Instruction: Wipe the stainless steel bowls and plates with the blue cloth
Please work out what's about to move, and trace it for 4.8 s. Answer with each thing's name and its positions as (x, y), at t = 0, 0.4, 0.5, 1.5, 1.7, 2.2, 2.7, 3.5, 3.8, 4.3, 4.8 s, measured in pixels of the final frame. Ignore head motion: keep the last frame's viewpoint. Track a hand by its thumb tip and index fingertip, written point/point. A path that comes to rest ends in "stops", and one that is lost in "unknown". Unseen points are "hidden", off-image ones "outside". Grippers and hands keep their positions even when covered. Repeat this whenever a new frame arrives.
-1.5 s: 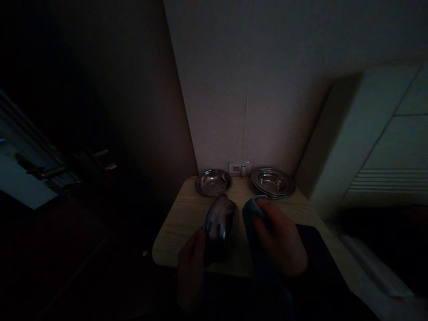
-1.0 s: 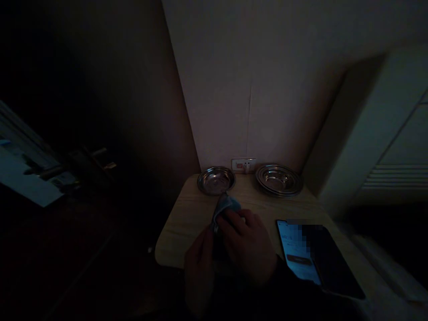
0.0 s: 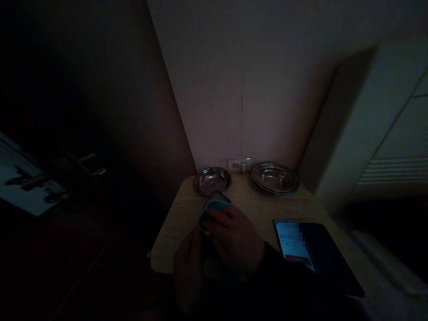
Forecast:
stainless steel bowl: (210, 225) (209, 229) (211, 231) (207, 229) (205, 230) (202, 230) (203, 223) (198, 227) (199, 229) (203, 230) (203, 228)
blue cloth: (214, 213) (220, 204) (222, 208) (212, 220) (214, 229) (210, 218) (211, 216) (205, 220) (207, 220) (209, 213) (211, 213)
left hand: (201, 230)/(208, 228) (200, 240)/(204, 238) (199, 244)/(205, 238) (198, 235)/(205, 239) (197, 242)/(204, 246) (191, 238)/(201, 241) (193, 236)/(201, 237) (189, 231)/(201, 236) (192, 231)/(203, 235) (194, 230)/(204, 240) (194, 227)/(204, 235)
right hand: (211, 229)/(201, 220) (218, 220)/(208, 209) (220, 224)/(208, 214) (211, 242)/(201, 231) (209, 251)/(199, 242) (210, 237)/(200, 229) (223, 216)/(207, 210) (205, 237)/(196, 229) (209, 235)/(200, 227) (211, 232)/(203, 225) (213, 231)/(204, 225)

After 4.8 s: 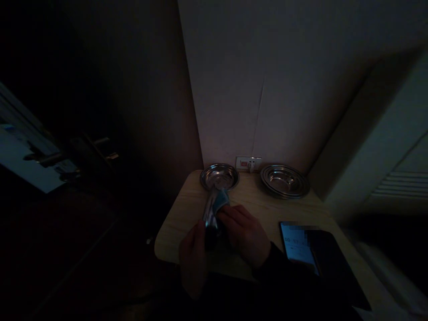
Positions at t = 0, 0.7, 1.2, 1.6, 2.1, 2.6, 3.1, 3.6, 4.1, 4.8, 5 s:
stainless steel bowl: (213, 220) (209, 210) (203, 215) (204, 215) (206, 214) (209, 211) (207, 213) (210, 214) (214, 216) (212, 220) (212, 222)
blue cloth: (221, 206) (221, 206) (219, 219) (221, 216) (218, 210) (221, 200) (221, 218) (221, 219) (221, 201) (221, 207) (222, 226)
left hand: (204, 218)/(212, 227) (200, 211)/(207, 224) (190, 214)/(199, 217) (190, 216)/(199, 219) (195, 215)/(202, 224) (196, 215)/(206, 225) (193, 211)/(202, 224) (195, 222)/(200, 224) (199, 228)/(203, 230) stops
right hand: (223, 224)/(214, 218) (221, 228)/(210, 221) (219, 241)/(209, 230) (220, 234)/(216, 223) (219, 225)/(210, 213) (222, 219)/(212, 211) (214, 235)/(205, 225) (215, 243)/(206, 233) (216, 227)/(208, 216) (215, 225)/(207, 215) (217, 212)/(209, 203)

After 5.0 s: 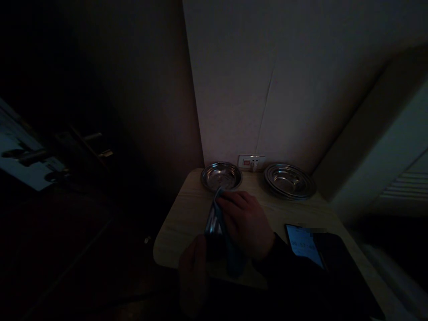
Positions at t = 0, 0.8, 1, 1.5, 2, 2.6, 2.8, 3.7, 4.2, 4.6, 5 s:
stainless steel bowl: (215, 226) (212, 225) (215, 228) (212, 229) (220, 225) (215, 225) (218, 224) (221, 229) (232, 227) stops
blue cloth: (228, 232) (227, 230) (228, 232) (235, 235) (236, 225) (231, 226) (228, 226) (235, 223) (248, 228) (239, 228) (245, 225)
left hand: (201, 236)/(206, 237) (199, 240)/(202, 239) (201, 242)/(208, 237) (192, 233)/(198, 232) (204, 230)/(207, 224) (201, 229)/(206, 225) (202, 229)/(208, 225) (210, 231)/(215, 227) (217, 231)/(222, 229) stops
right hand: (222, 217)/(213, 206) (219, 205)/(211, 198) (223, 217)/(215, 202) (239, 217)/(231, 207) (238, 251)/(227, 234) (230, 227)/(217, 217) (227, 238)/(214, 227) (236, 228)/(224, 218) (243, 230)/(233, 219) (241, 236)/(230, 226) (244, 233)/(232, 224)

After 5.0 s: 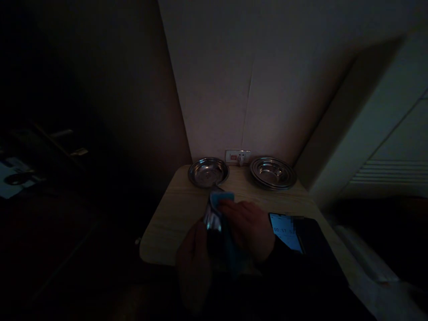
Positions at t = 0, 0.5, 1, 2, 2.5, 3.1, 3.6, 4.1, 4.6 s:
stainless steel bowl: (215, 223) (214, 223) (210, 226) (208, 224) (201, 228) (197, 230) (199, 225) (204, 223) (206, 224)
blue cloth: (225, 219) (221, 223) (217, 221) (221, 217) (236, 226) (228, 230) (220, 224) (220, 220) (223, 223)
left hand: (198, 228)/(207, 228) (198, 228)/(205, 228) (195, 233)/(202, 229) (195, 233)/(202, 228) (176, 238)/(182, 237) (183, 236)/(188, 235) (191, 231)/(194, 234) (195, 228)/(198, 233) (197, 227)/(200, 231)
right hand: (224, 227)/(213, 220) (218, 231)/(208, 224) (212, 224)/(203, 216) (211, 228)/(200, 219) (246, 204)/(239, 202) (234, 225)/(226, 217) (217, 243)/(208, 234) (216, 224)/(206, 220) (219, 228)/(210, 223)

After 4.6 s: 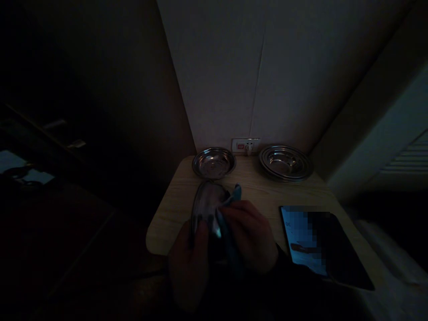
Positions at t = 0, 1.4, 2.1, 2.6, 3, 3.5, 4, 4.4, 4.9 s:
blue cloth: (229, 219) (230, 219) (239, 222) (240, 221) (241, 217) (243, 217) (243, 214) (244, 210) (252, 224)
left hand: (200, 224)/(205, 226) (197, 220)/(201, 220) (181, 214)/(191, 214) (189, 215)/(202, 223) (192, 213)/(204, 217) (190, 216)/(202, 222) (190, 217)/(200, 221) (196, 215)/(204, 222) (191, 216)/(200, 220)
right hand: (225, 226)/(214, 220) (225, 225)/(213, 216) (249, 221)/(242, 217) (225, 249)/(218, 236) (218, 240)/(210, 233) (221, 239)/(213, 232) (222, 242)/(212, 234) (223, 241)/(214, 232) (225, 238)/(216, 231)

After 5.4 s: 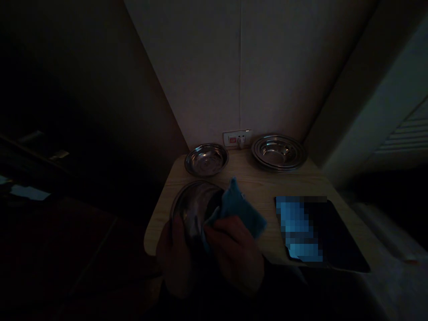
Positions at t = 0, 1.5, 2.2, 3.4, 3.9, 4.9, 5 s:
stainless steel bowl: (198, 218) (205, 216) (204, 216) (210, 215) (212, 212) (214, 199) (213, 202)
blue cloth: (237, 210) (242, 208) (234, 202) (234, 207) (235, 214) (234, 186) (237, 188)
left hand: (179, 214)/(190, 215) (186, 214)/(194, 218) (190, 212)/(197, 215) (194, 215)/(200, 216) (199, 209)/(205, 211) (195, 197)/(203, 199) (194, 197)/(202, 201)
right hand: (213, 232)/(204, 226) (218, 220)/(209, 215) (216, 220)/(206, 213) (222, 212)/(210, 207) (231, 191)/(222, 186) (227, 208)/(218, 198) (228, 215)/(218, 205)

